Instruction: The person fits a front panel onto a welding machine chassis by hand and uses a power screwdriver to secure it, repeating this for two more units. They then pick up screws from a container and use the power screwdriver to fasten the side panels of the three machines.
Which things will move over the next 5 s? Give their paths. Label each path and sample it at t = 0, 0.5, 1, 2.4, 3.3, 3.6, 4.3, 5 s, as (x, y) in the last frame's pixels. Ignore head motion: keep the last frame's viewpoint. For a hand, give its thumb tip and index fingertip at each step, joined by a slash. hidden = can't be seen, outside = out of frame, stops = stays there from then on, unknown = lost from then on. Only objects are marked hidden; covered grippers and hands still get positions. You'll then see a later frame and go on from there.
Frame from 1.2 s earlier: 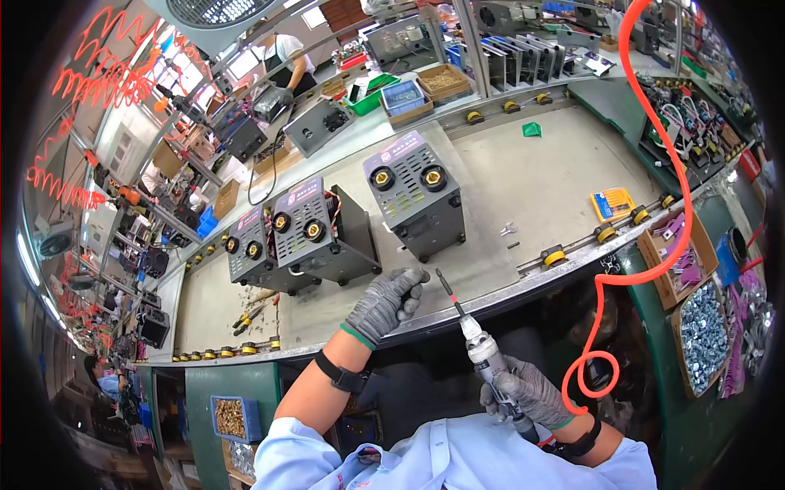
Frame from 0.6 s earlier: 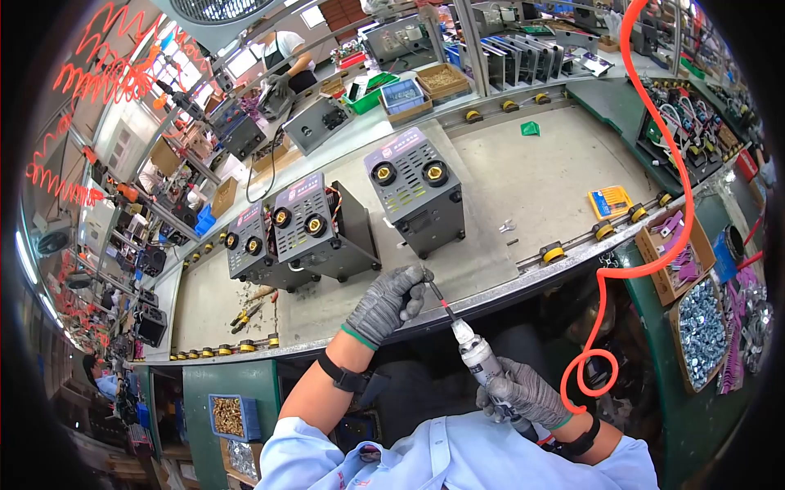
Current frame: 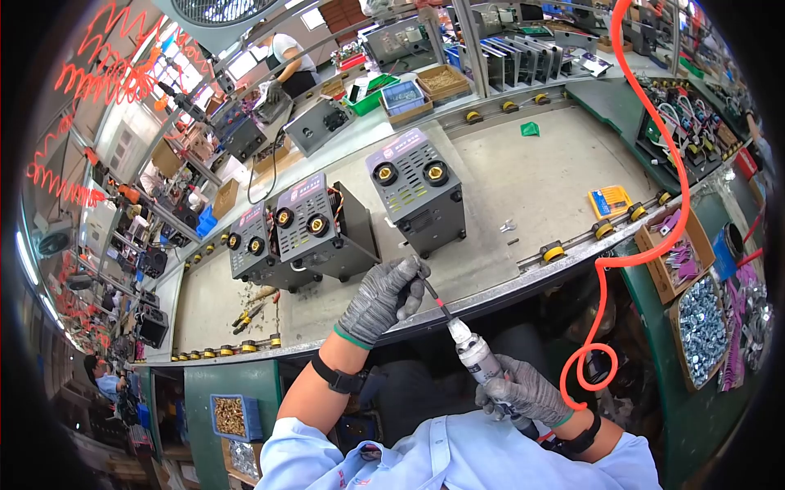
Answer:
silver pneumatic screwdriver with orange hose: (481, 364) (490, 367) (511, 332) (515, 297) (518, 284) (517, 283) (518, 287) (503, 293)
left hand: (414, 258)/(423, 276) (424, 256)/(426, 276) (436, 176)/(432, 205) (463, 147)/(440, 163) (456, 147)/(436, 161) (454, 150)/(435, 161) (473, 192)/(444, 180) (468, 198)/(445, 181)
right hand: (488, 385)/(479, 374) (504, 387)/(487, 382) (525, 354)/(500, 350) (530, 306)/(503, 317) (551, 265)/(502, 304) (549, 266)/(501, 304) (549, 260)/(497, 301) (533, 268)/(484, 306)

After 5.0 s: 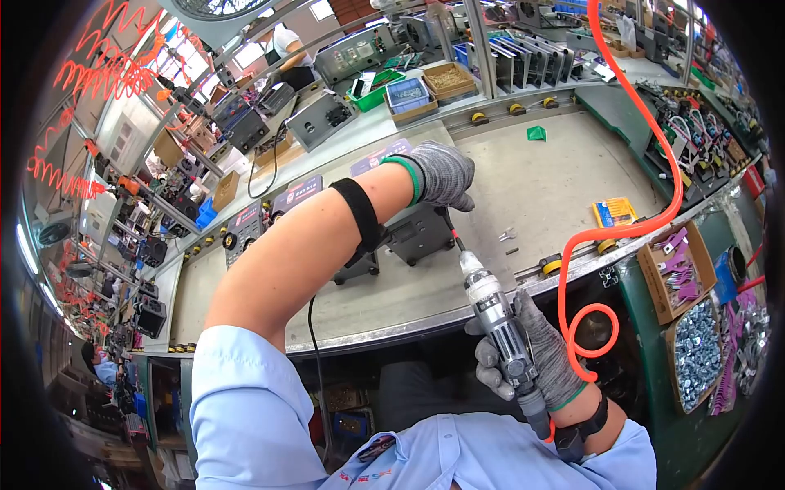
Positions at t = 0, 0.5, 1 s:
silver pneumatic screwdriver with orange hose: (495, 316) (489, 318) (442, 369)
left hand: (467, 210)/(444, 190) (471, 209)/(447, 189) (361, 295)/(368, 315)
right hand: (529, 291)/(475, 328) (523, 295)/(466, 333) (442, 392)/(447, 371)

